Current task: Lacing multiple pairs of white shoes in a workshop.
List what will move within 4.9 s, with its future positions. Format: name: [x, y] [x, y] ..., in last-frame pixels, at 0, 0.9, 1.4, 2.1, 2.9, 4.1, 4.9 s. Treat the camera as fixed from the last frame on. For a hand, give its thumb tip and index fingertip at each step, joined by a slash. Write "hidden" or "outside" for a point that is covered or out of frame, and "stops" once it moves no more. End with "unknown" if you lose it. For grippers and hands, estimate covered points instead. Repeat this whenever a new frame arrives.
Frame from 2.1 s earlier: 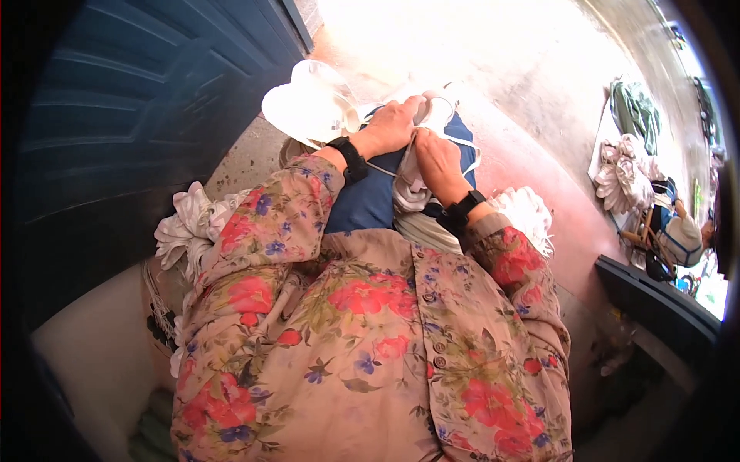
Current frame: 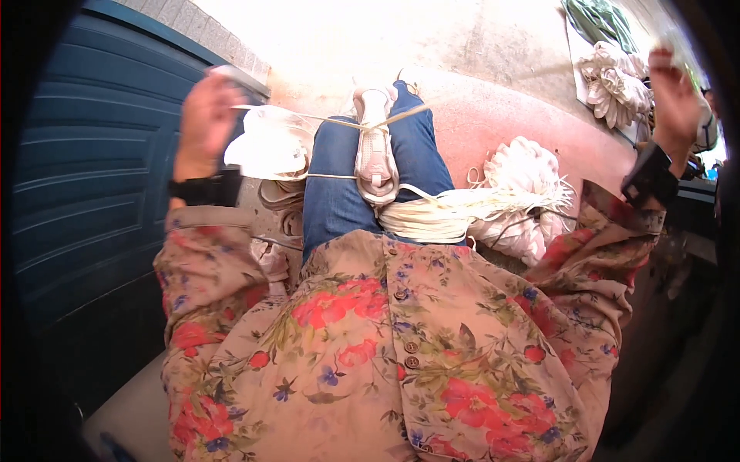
left hand: [228, 72]/[228, 84] [355, 130]/[350, 127] [366, 127]/[356, 133] [358, 125]/[356, 133] [353, 121]/[351, 132] [325, 130]/[329, 136] [351, 142]/[349, 142]

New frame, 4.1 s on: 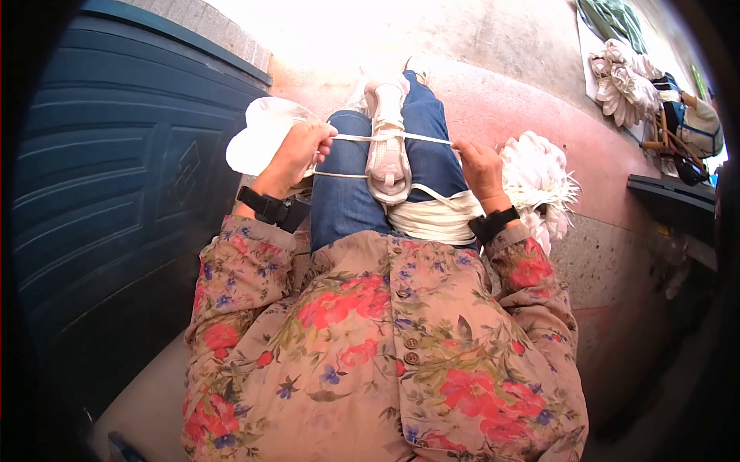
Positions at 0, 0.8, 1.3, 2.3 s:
left hand: [332, 131]/[337, 137] [358, 141]/[356, 141] [360, 141]/[358, 144] [366, 140]/[362, 146]
right hand: [462, 150]/[457, 144] [419, 144]/[420, 147] [412, 138]/[415, 144] [407, 139]/[409, 144]

